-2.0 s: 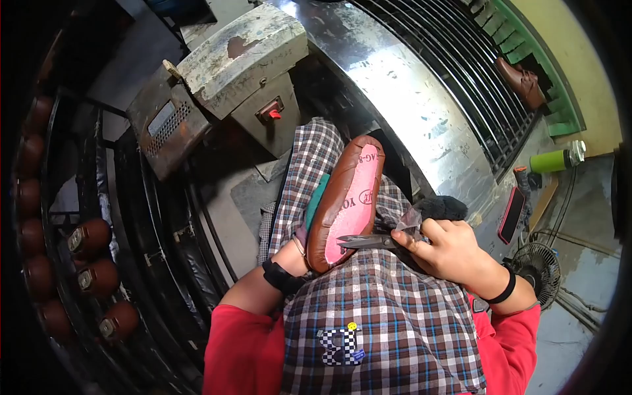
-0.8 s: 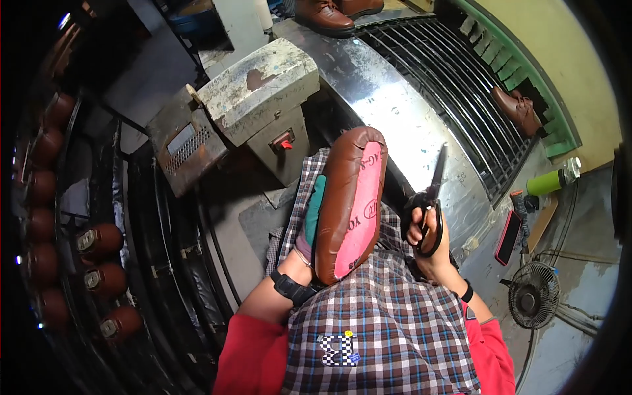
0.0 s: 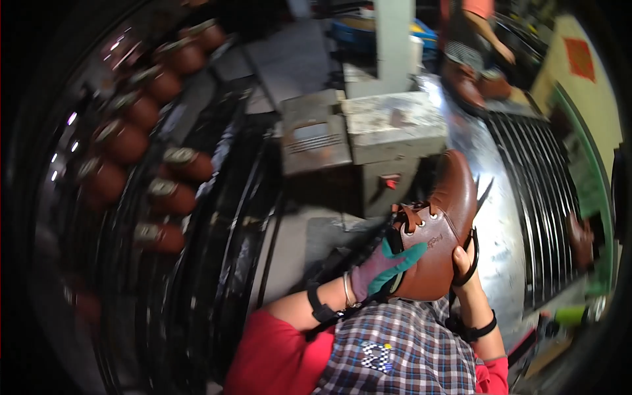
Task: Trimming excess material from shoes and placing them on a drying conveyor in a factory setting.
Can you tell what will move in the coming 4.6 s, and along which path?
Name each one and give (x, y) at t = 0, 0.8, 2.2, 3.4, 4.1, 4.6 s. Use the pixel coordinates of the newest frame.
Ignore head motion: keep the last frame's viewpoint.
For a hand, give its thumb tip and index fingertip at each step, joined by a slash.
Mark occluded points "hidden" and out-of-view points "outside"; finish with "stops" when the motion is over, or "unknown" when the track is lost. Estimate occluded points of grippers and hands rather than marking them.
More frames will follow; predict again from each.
black-handled scissors: (474, 225) (394, 237) (485, 314) (484, 315) (452, 299) (428, 306)
brown leather shoe with pink insole: (434, 229) (163, 273) hidden hidden hidden (149, 311)
brown leather shoe with pink insole: (580, 240) (580, 240) (580, 240) (549, 218) (432, 259) (415, 275)
left hand: (421, 249)/(422, 220) (148, 282)/(139, 279) (535, 228)/(545, 200) (547, 200)/(543, 208) (416, 258)/(429, 264) (403, 275)/(417, 285)
right hand: (459, 251)/(452, 215) (386, 252)/(387, 221) (475, 327)/(491, 316) (474, 328)/(493, 316) (461, 321)/(466, 299) (440, 327)/(440, 302)

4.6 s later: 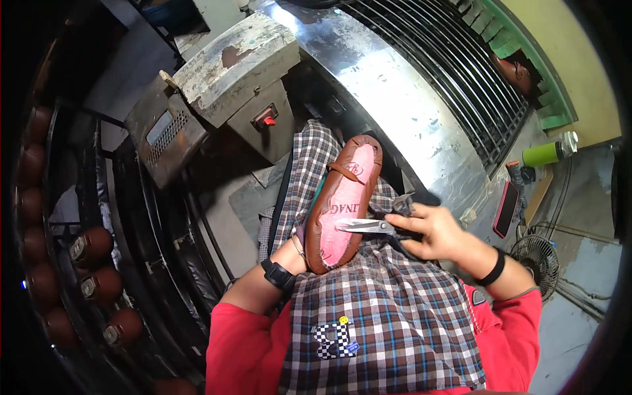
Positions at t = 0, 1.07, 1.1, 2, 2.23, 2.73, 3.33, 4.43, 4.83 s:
black-handled scissors: (380, 227) (377, 229) (377, 229) (399, 179) (396, 172) (387, 154) (302, 162) (368, 192) (455, 172)
brown leather shoe with pink insole: (344, 203) (335, 199) (335, 199) (336, 188) (374, 186) (342, 162) (137, 305) (139, 351) (139, 351)
left hand: (335, 207)/(356, 209) (331, 209)/(348, 210) (330, 209)/(348, 209) (325, 189)/(346, 186) (348, 199)/(351, 144) (334, 191)/(324, 171) (150, 328)/(143, 308) (105, 264)/(88, 267) (392, 72)/(395, 40)
right hand: (408, 240)/(390, 217) (403, 240)/(385, 221) (405, 240)/(386, 222) (396, 196)/(393, 173) (406, 170)/(369, 182) (375, 163)/(354, 150) (307, 195)/(294, 149) (378, 207)/(368, 176) (455, 190)/(464, 170)

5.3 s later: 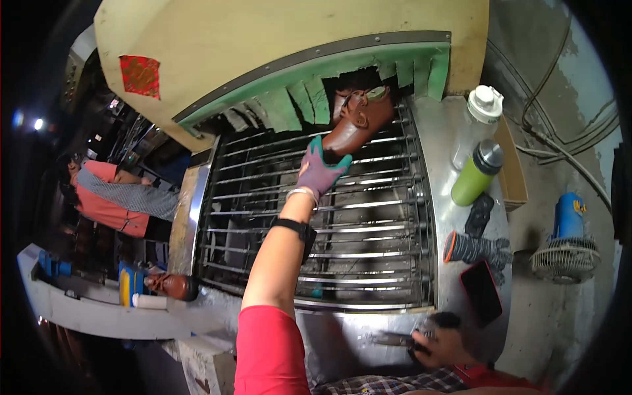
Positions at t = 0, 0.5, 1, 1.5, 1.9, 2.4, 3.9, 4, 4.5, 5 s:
black-handled scissors: (405, 341) (431, 339) (413, 322) (415, 317) outside outside outside outside outside outside
brown leather shoe with pink insole: (359, 122) (370, 118) (375, 197) (304, 366) outside outside outside outside outside outside
left hand: (349, 162)/(315, 137) (383, 143)/(348, 124) (385, 217)/(358, 196) (302, 355)/(307, 322) outside/(296, 391) outside outside outside outside outside
right hand: (417, 355)/(414, 336) (422, 363)/(417, 343) (423, 334)/(422, 318) (426, 327)/(423, 311) outside/(348, 394) outside outside outside outside outside/(308, 381)

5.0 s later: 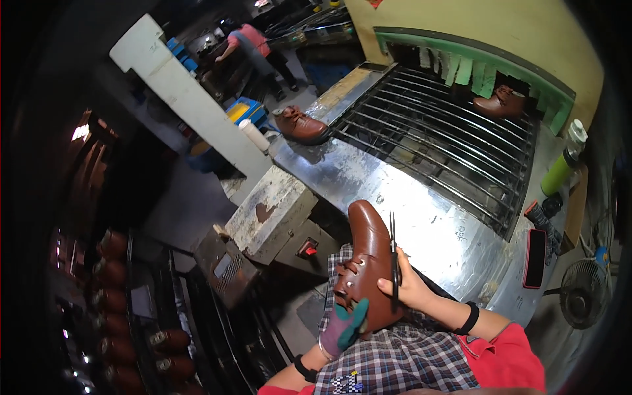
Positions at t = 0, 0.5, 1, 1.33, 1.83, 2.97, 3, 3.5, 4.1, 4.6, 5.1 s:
black-handled scissors: (394, 262) (370, 280) (408, 268) (397, 270) (416, 271) (472, 280) (471, 286) (487, 291) (483, 272) (489, 254) (400, 298)
brown leather shoe with pink insole: (369, 269) (222, 335) (208, 348) (216, 344) stops
brown leather shoe with pink insole: (500, 103) (500, 103) (500, 103) (500, 103) (500, 103) (500, 103) (500, 103) (501, 110) (491, 142) (441, 187) (350, 288)
left hand: (364, 302)/(355, 278) (265, 332)/(266, 319) (214, 342)/(212, 347) (215, 337)/(222, 351) (244, 349)/(239, 343) (473, 132)/(466, 106) (476, 131)/(469, 103) (486, 146)/(478, 121) (474, 180)/(464, 143) (414, 199)/(430, 203) (332, 283)/(363, 275)
right hand: (379, 282)/(391, 246) (365, 295)/(365, 266) (402, 285)/(404, 260) (397, 291)/(400, 266) (410, 285)/(409, 260) (473, 300)/(479, 279) (472, 306)/(477, 285) (468, 317)/(478, 289) (484, 290)/(493, 266) (492, 272)/(498, 248) (425, 309)/(409, 291)

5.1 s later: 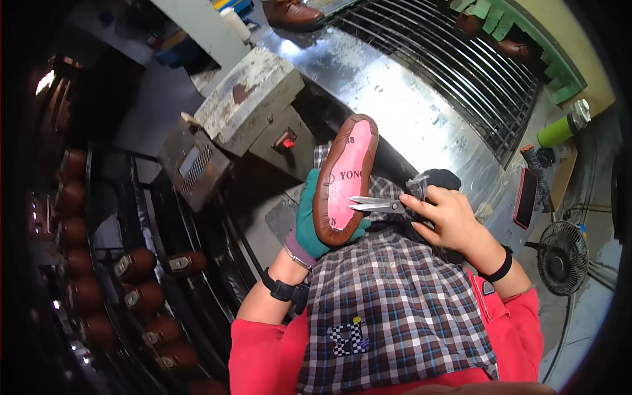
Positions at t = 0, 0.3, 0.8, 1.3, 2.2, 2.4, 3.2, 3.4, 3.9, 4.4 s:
black-handled scissors: (393, 205) (380, 227) (379, 229) (384, 223) (382, 221) (377, 222) (377, 191) (376, 182) (346, 219) (340, 208)
brown leather shoe with pink insole: (346, 180) (337, 211) (336, 214) (326, 210) (321, 210) (324, 212) (354, 222) (349, 216) (290, 251) (212, 295)
left hand: (315, 177)/(352, 172) (364, 238)/(350, 196) (360, 240)/(344, 196) (346, 238)/(345, 201) (336, 228)/(344, 203) (339, 229)/(343, 202) (326, 251)/(331, 204) (323, 232)/(323, 182) (300, 233)/(305, 221) (208, 300)/(203, 302)
right hand: (419, 224)/(406, 198) (412, 238)/(393, 220) (409, 237)/(389, 222) (407, 236)/(391, 215) (410, 231)/(388, 214) (406, 228)/(383, 214) (393, 183)/(366, 202) (390, 196)/(366, 198) (343, 239)/(335, 204) (343, 232)/(335, 200)

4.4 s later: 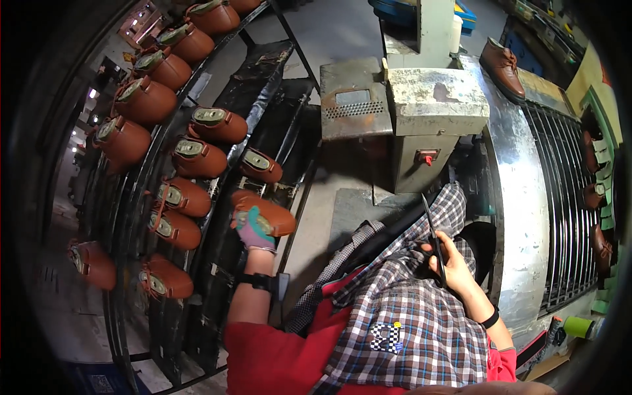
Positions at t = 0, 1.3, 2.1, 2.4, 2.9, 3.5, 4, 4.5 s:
black-handled scissors: (434, 242) (517, 300) (506, 308) (505, 306) (501, 306) (489, 312) (493, 306) (503, 305)
brown leather shoe with pink insole: (263, 214) hidden hidden (271, 165) stops
left hand: (249, 214)/(242, 211) (476, 185)/(483, 165) (522, 219)/(527, 202) (522, 215)/(527, 200) stops
right hand: (424, 261)/(433, 232) (507, 310)/(522, 301) (496, 319)/(513, 308) (495, 318)/(513, 307) (492, 319)/(510, 308) (477, 322)/(496, 310) (485, 318)/(500, 309) (494, 317)/(510, 306)

